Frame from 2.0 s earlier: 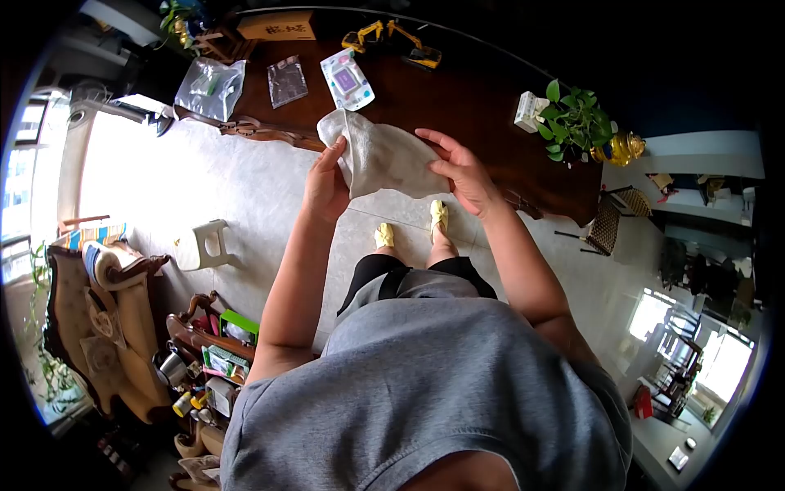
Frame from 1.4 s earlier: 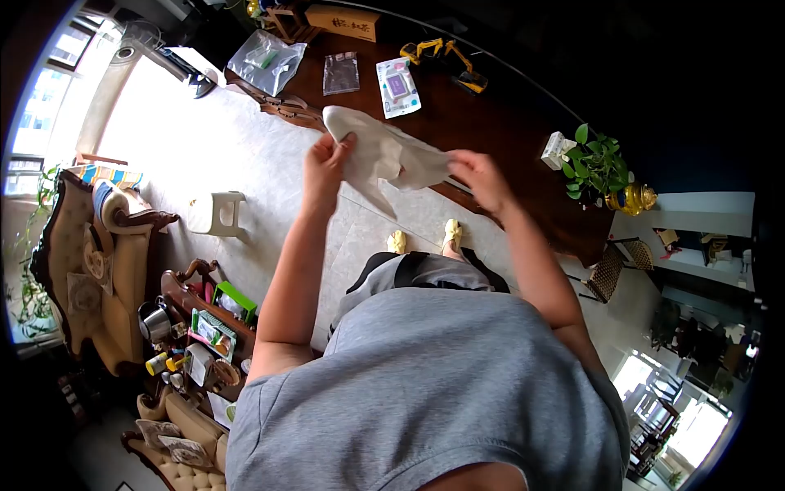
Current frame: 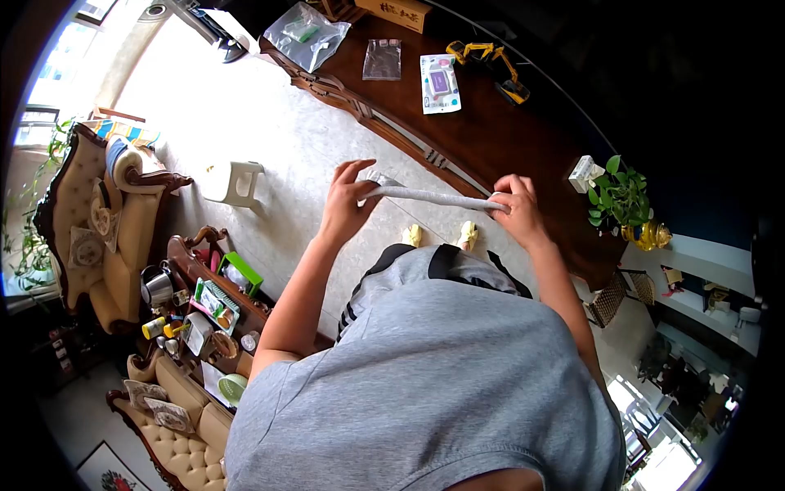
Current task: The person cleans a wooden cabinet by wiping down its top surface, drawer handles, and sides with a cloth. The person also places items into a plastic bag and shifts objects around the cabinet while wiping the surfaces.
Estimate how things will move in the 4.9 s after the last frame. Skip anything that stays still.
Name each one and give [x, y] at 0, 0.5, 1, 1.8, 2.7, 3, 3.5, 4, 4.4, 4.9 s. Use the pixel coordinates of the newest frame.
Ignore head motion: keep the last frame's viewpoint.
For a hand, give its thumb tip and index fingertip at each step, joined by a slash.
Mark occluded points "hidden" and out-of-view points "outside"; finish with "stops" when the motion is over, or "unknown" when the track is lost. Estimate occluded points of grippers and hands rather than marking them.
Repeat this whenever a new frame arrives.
white cleaning cloth: [432, 198] [449, 189] [528, 178] [503, 163] [491, 174] [485, 165] [506, 176] [529, 198] [506, 193] [558, 240]
left hand: [378, 196]/[379, 186] [493, 214]/[491, 191] [455, 208]/[455, 198] [469, 214]/[470, 210] [388, 126]/[383, 124] [413, 103]/[412, 96] [412, 102]/[409, 94] [410, 102]/[409, 94] [393, 94]/[386, 89] [529, 214]/[541, 214]
right hand: [496, 210]/[491, 200] [490, 183]/[479, 189] [515, 208]/[522, 189] [485, 170]/[494, 153] [486, 193]/[479, 173] [474, 184]/[470, 162] [489, 191]/[495, 171] [519, 199]/[525, 194] [487, 189]/[498, 183] [550, 235]/[553, 233]

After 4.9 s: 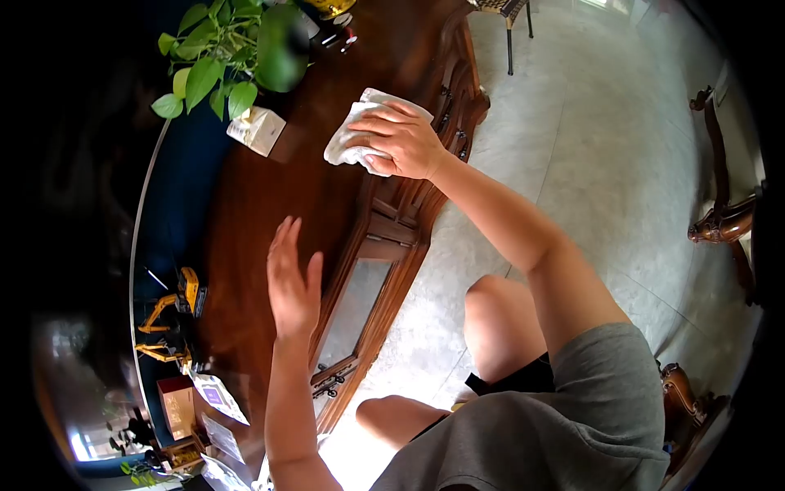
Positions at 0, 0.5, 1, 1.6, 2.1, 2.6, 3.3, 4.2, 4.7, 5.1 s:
white cleaning cloth: [370, 130] [430, 32] [455, 35] [458, 32] [387, 194] [447, 94] [457, 86] [469, 92] [447, 182] [494, 112]
left hand: [312, 253]/[298, 223] [372, 201]/[341, 160] unknown
right hand: [365, 157]/[358, 150] [432, 40]/[422, 30] [457, 49]/[453, 44] [447, 46]/[450, 35] [385, 227]/[377, 190] [453, 112]/[450, 87] [454, 117]/[453, 91] [462, 107]/[465, 88] [458, 175]/[450, 174] [499, 110]/[498, 101]

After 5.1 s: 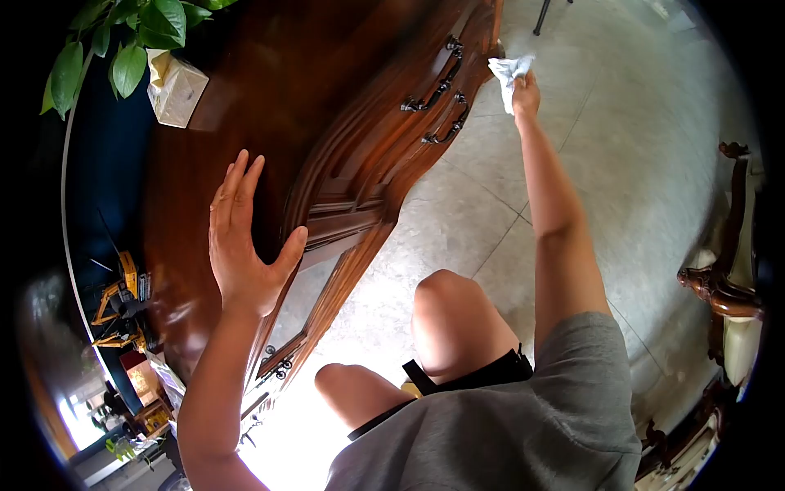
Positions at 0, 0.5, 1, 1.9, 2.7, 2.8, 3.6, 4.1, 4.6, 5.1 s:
white cleaning cloth: [510, 76] [430, 155] [363, 231] [391, 240] [313, 294] [294, 322] [351, 252] [370, 246] [321, 330] [340, 255]
left hand: [304, 227]/[259, 160] [303, 225]/[262, 161] [300, 226]/[255, 170] [196, 357]/[179, 345] stops
right hand: [518, 76]/[519, 64] [433, 167]/[436, 143] [369, 220]/[363, 218] [395, 253]/[402, 207] [309, 293]/[307, 276] [292, 315]/[291, 297] [359, 265]/[349, 258] [368, 249]/[375, 234] [320, 318]/[327, 304] [337, 240]/[343, 223]

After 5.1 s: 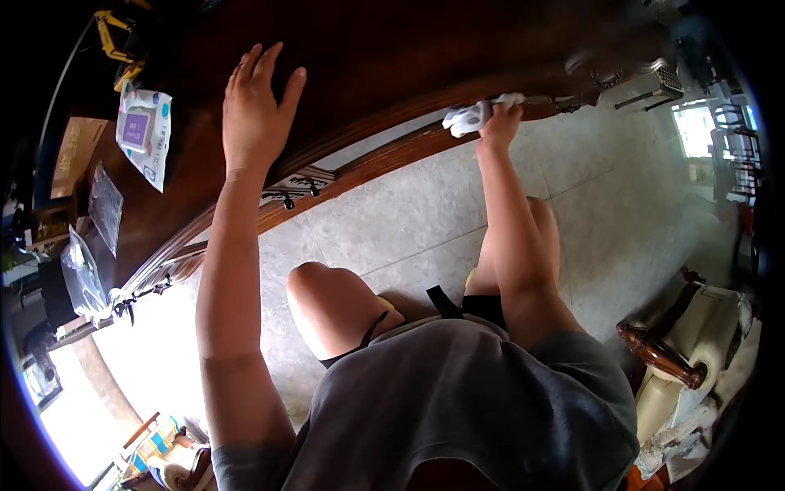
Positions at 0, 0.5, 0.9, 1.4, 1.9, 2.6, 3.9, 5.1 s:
white cleaning cloth: [478, 115] [310, 181] [316, 184] [359, 180] [257, 228] [226, 292] [241, 211] [297, 211]
left hand: [300, 71]/[273, 46] [298, 74]/[269, 48] [288, 75]/[259, 51] [285, 74]/[256, 52] [290, 74]/[252, 43] [215, 295]/[225, 272] [262, 222]/[247, 209] [309, 206]/[304, 205]
right hand: [497, 101]/[503, 96] [308, 183]/[307, 166] [320, 208]/[305, 194] [361, 186]/[350, 178] [271, 239]/[263, 227] [217, 278]/[201, 268] [175, 180]/[175, 196] [176, 177]/[179, 186]

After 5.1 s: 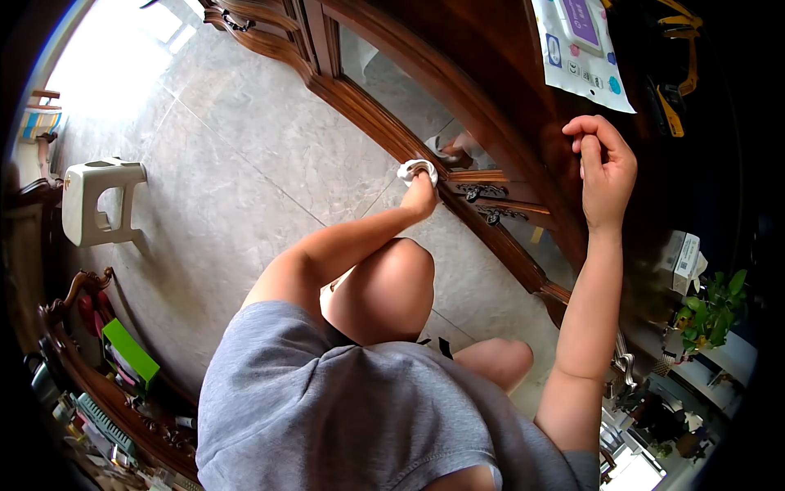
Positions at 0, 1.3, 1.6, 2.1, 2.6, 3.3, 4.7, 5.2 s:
white cleaning cloth: [417, 172] [405, 101] [336, 49] [480, 173] [436, 176] [649, 247] [635, 237] [646, 292]
left hand: [432, 187]/[425, 176] [382, 80]/[388, 77] [322, 38]/[316, 34] [488, 192]/[489, 162] [434, 190]/[432, 181] [670, 229]/[669, 181] [561, 33]/[548, 12] [551, 22]/[516, 0]
right hand: [587, 134]/[572, 132] [585, 136]/[572, 133] [587, 134]/[571, 133] [583, 131]/[570, 128] [587, 136]/[578, 132] [692, 272]/[699, 264] [623, 244]/[639, 209] [639, 288]/[655, 275]

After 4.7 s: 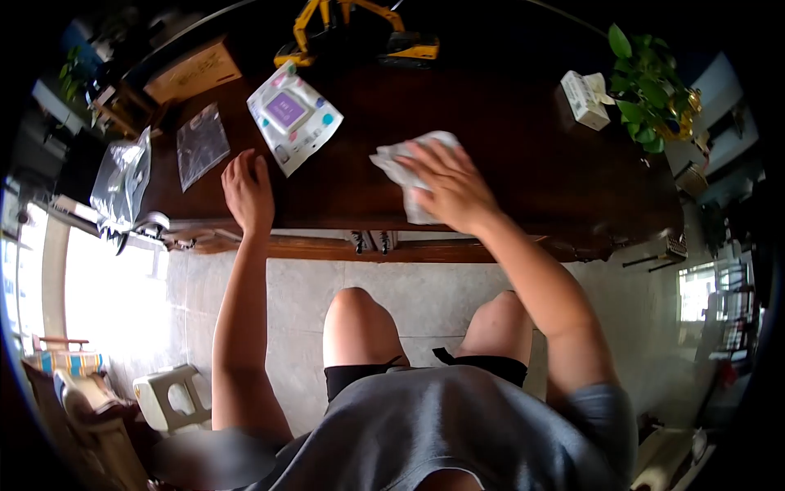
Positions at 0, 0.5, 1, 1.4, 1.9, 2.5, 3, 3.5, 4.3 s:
white cleaning cloth: [423, 172] [533, 173] [524, 171] [531, 175] [534, 173] [549, 184] [560, 192] [559, 195] [540, 183]
wet wipes pack with purple lid: [293, 115] [293, 115] [295, 114] [485, 107] [566, 112] [584, 118] stops
small tissue pack: [585, 99] [585, 99] [585, 99] [585, 99] [585, 99] [589, 104] [589, 102] [601, 105] [607, 130]
left hand: [258, 159]/[251, 154] [268, 143]/[255, 147] [272, 109]/[265, 111] [446, 88]/[443, 88] [547, 96]/[537, 93] [597, 127]/[604, 103] [592, 109]/[591, 104] [595, 101]/[599, 101] [559, 137]/[566, 129]
right hand: [415, 189]/[405, 156] [519, 179]/[527, 154] [510, 174]/[520, 151] [512, 176]/[523, 154] [514, 177]/[524, 154] [518, 173]/[535, 147] [524, 177]/[531, 153] [521, 175]/[536, 150] [518, 178]/[529, 159]

